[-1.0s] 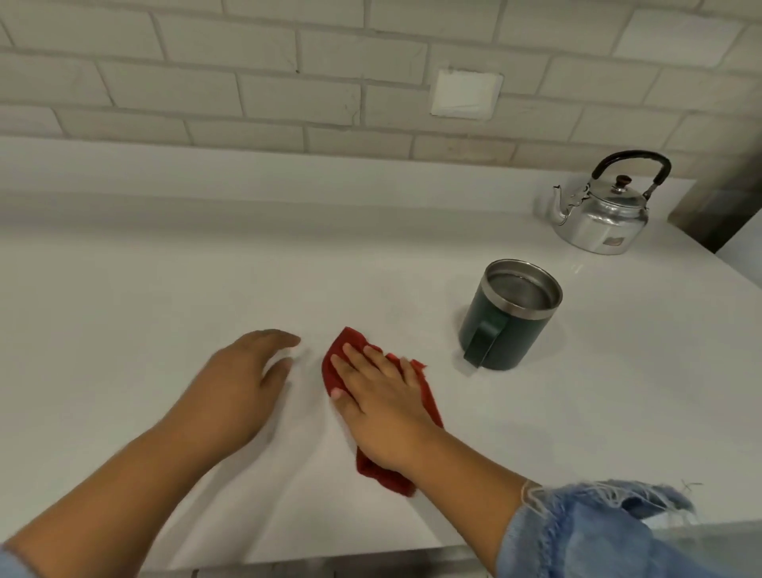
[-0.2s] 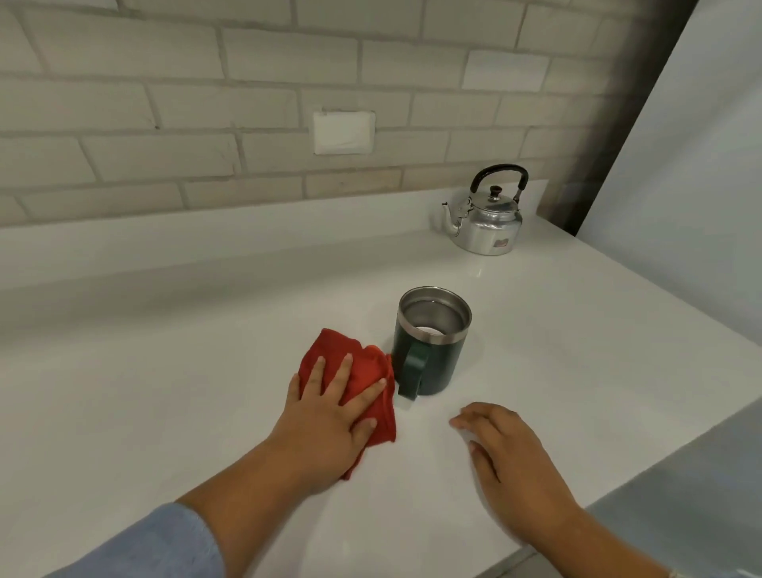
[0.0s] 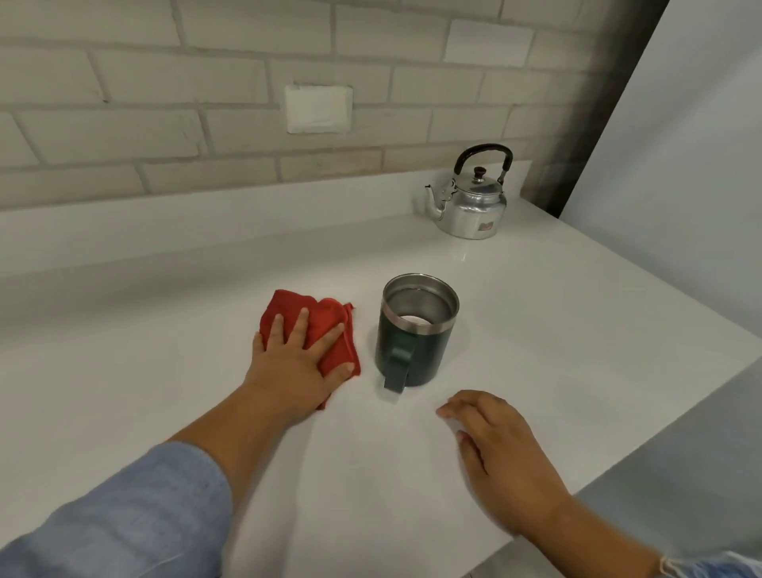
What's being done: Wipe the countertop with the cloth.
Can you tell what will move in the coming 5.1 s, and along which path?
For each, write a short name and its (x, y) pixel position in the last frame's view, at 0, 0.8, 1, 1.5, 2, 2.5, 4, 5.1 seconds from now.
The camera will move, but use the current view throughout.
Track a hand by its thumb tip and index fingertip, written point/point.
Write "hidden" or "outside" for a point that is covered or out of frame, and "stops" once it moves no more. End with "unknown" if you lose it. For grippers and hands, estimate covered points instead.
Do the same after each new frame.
red cloth: (312, 342) (310, 450) (371, 503) (373, 497) (507, 387) (426, 382) (545, 371) (478, 309)
green metal mug: (414, 333) (414, 333) (414, 333) (416, 332) (365, 301) (351, 299) (346, 295) (346, 295)
left hand: (348, 362)/(340, 319) (355, 484)/(340, 415) (399, 469)/(399, 432) (419, 338)/(418, 362) (349, 308)/(353, 330) (332, 298)/(333, 324) (364, 351)/(374, 363) (468, 289)/(466, 289)
right hand: (465, 431)/(437, 411) (464, 434)/(442, 411) (457, 427)/(440, 405) (378, 528)/(371, 446) (520, 401)/(509, 370) (419, 394)/(409, 352) (510, 374)/(515, 341) (471, 315)/(448, 294)

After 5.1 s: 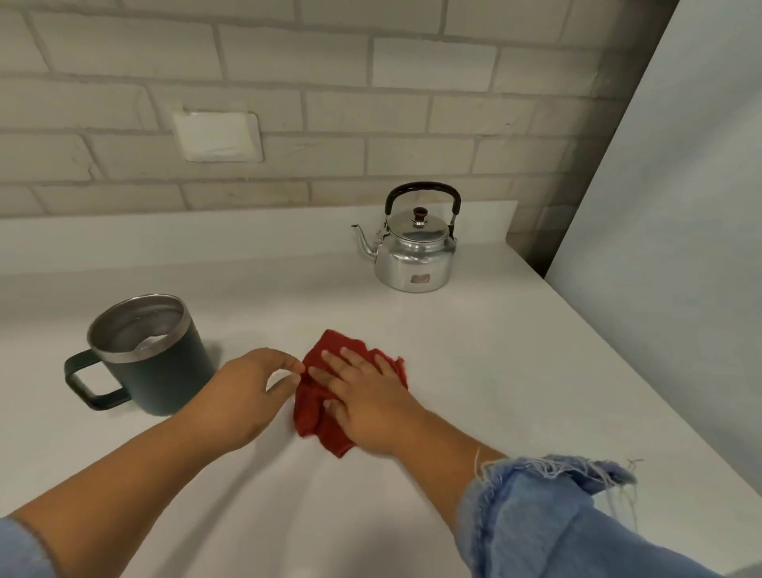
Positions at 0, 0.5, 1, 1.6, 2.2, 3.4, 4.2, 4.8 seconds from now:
red cloth: (345, 389) (530, 310) (344, 325) (273, 409) (267, 548) outside outside outside
left hand: (300, 369)/(309, 365) (312, 384)/(319, 366) (290, 358)/(301, 348) (237, 355)/(253, 348) (180, 438)/(200, 438) (151, 513)/(184, 496) outside outside
right hand: (327, 396)/(314, 363) (503, 307)/(513, 290) (326, 329)/(317, 306) (240, 437)/(221, 394) (246, 577)/(214, 523) outside/(134, 461) outside (6, 300)/outside

